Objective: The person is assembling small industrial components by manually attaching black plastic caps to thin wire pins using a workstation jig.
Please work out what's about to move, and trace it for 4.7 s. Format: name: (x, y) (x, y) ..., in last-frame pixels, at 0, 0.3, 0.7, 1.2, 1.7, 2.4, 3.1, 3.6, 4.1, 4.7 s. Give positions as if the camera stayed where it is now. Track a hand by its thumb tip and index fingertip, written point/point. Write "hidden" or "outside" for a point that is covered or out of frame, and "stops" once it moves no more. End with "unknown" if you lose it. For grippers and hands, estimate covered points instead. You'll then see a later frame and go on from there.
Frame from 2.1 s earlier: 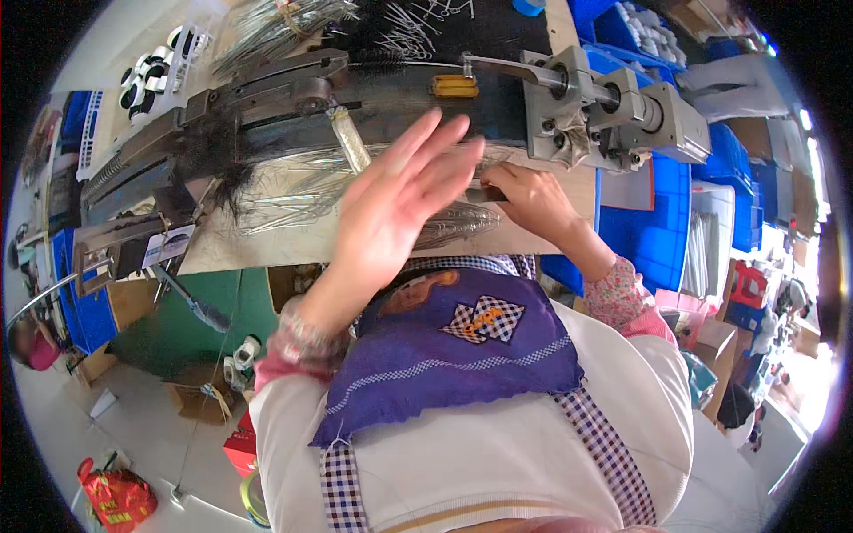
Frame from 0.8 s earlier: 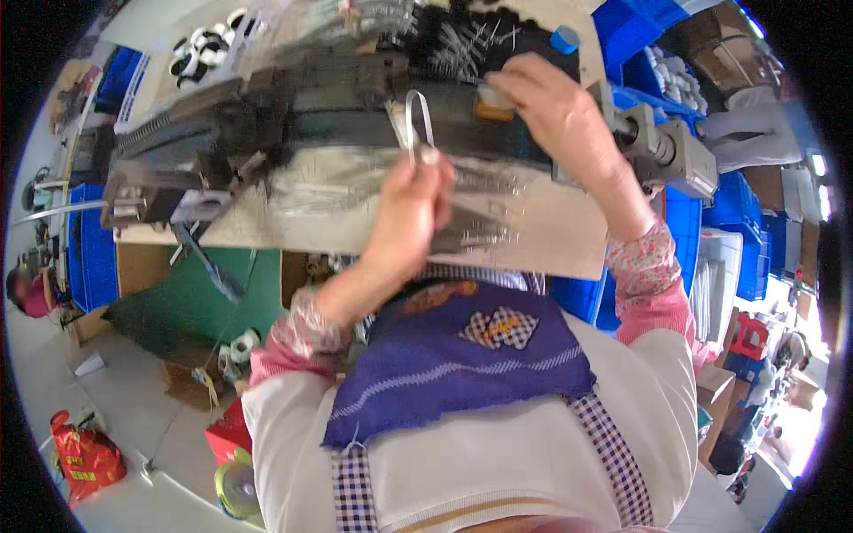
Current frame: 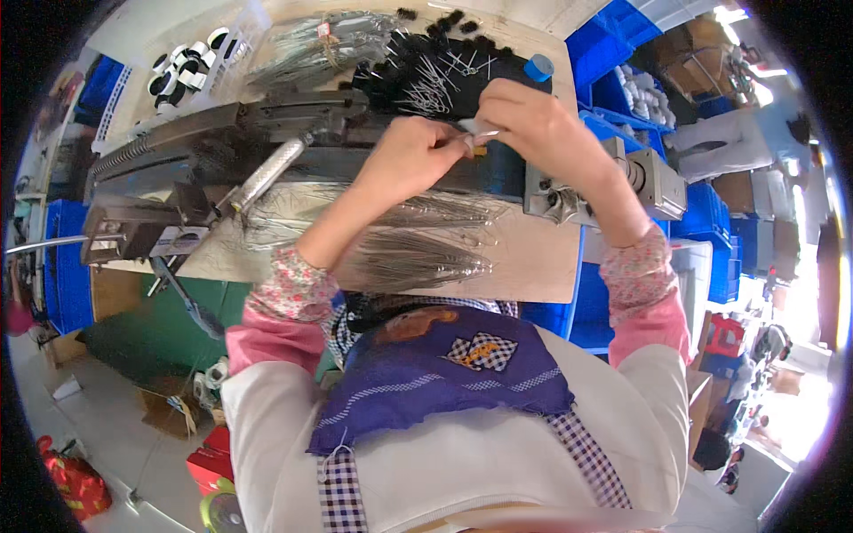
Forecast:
yellow bristle holder: (477, 149) (477, 149) (472, 169) (467, 190) (462, 207) (406, 109) (396, 105) (404, 112) stops
tape-wrapped clamp lever: (268, 173) (268, 173) (278, 156) (363, 176) stops
small flat metal plate: (477, 129) (420, 113) (394, 101) (421, 172) (461, 188) (444, 147) (420, 94) (399, 98) (414, 96) (406, 92)
U-shaped wire pin: (456, 136) (392, 111) (387, 98) (409, 112) stops
tuft of black bristles: hidden hidden hidden hidden (247, 185) (411, 105) (402, 105) stops
left hand: (466, 144)/(458, 156) (372, 125)/(376, 109) (263, 118)/(303, 133) (300, 196)/(315, 215) (257, 193)/(282, 193) (412, 111)/(425, 127) (337, 110)/(426, 101) (341, 112)/(412, 105) (340, 106)/(416, 100) (335, 107)/(411, 109)
right hand: (487, 131)/(484, 118) (427, 118)/(416, 101) (386, 104)/(391, 95) (441, 164)/(411, 136) (469, 192)/(483, 184) (425, 107)/(412, 98) (447, 103)/(423, 75) (428, 98)/(417, 92) (446, 96)/(434, 86) (433, 91)/(425, 79)

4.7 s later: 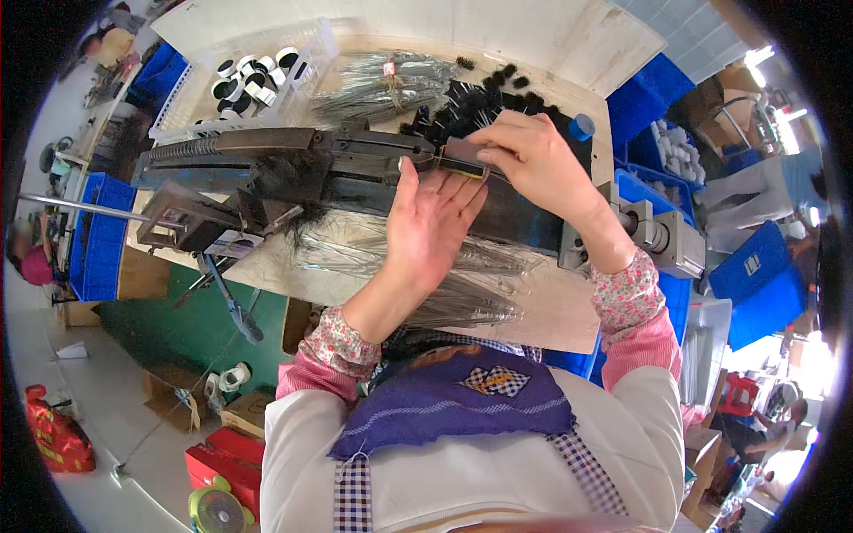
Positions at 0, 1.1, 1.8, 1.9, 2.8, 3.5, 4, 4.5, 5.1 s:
yellow bristle holder: (461, 168) (495, 207) (514, 208) (514, 208) (514, 208) (514, 208) hidden hidden (479, 198)
tape-wrapped clamp lever: (420, 222) (420, 222) (420, 222) (420, 222) (420, 222) (420, 222) (361, 200) (422, 218) (436, 220)
small flat metal plate: (464, 151) hidden hidden hidden hidden (500, 187) (420, 157) (434, 158) hidden
U-shaped wire pin: hidden hidden hidden hidden (385, 168) (477, 196) (454, 176) (430, 156) (465, 168)
left hand: (400, 155)/(466, 166) (459, 218)/(478, 204) (222, 303)/(183, 299) (271, 250)/(219, 231) (395, 198)/(411, 221) (506, 204)/(488, 210) (389, 214)/(385, 204) (457, 225)/(452, 230) (226, 301)/(219, 291)
right hand: (487, 152)/(481, 141) (519, 304)/(515, 291) (597, 263)/(591, 256) (592, 256)/(585, 251) (482, 186)/(485, 179) (512, 205)/(519, 187) (431, 168)/(426, 157) (429, 165)/(438, 156) (499, 210)/(495, 203)

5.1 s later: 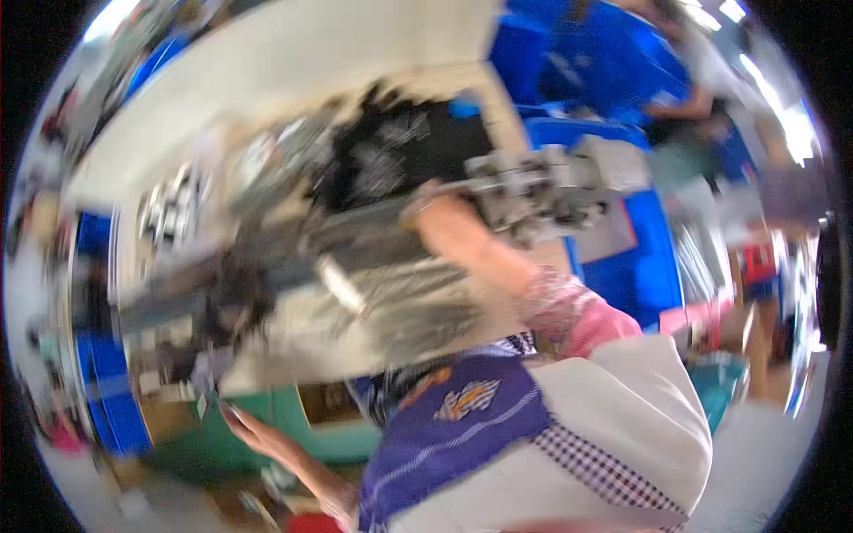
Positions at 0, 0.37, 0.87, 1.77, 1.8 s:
yellow bristle holder: (411, 219) (407, 219) (401, 250) (435, 309) (435, 308)
left hand: (232, 412)/(225, 404) (229, 331)/(245, 324) (238, 327)/(259, 329) (372, 205)/(385, 223) (374, 204)/(386, 222)
right hand: (431, 223)/(426, 217) (422, 220)/(419, 209) (415, 245)/(417, 232) (436, 311)/(440, 287) (436, 310)/(440, 287)

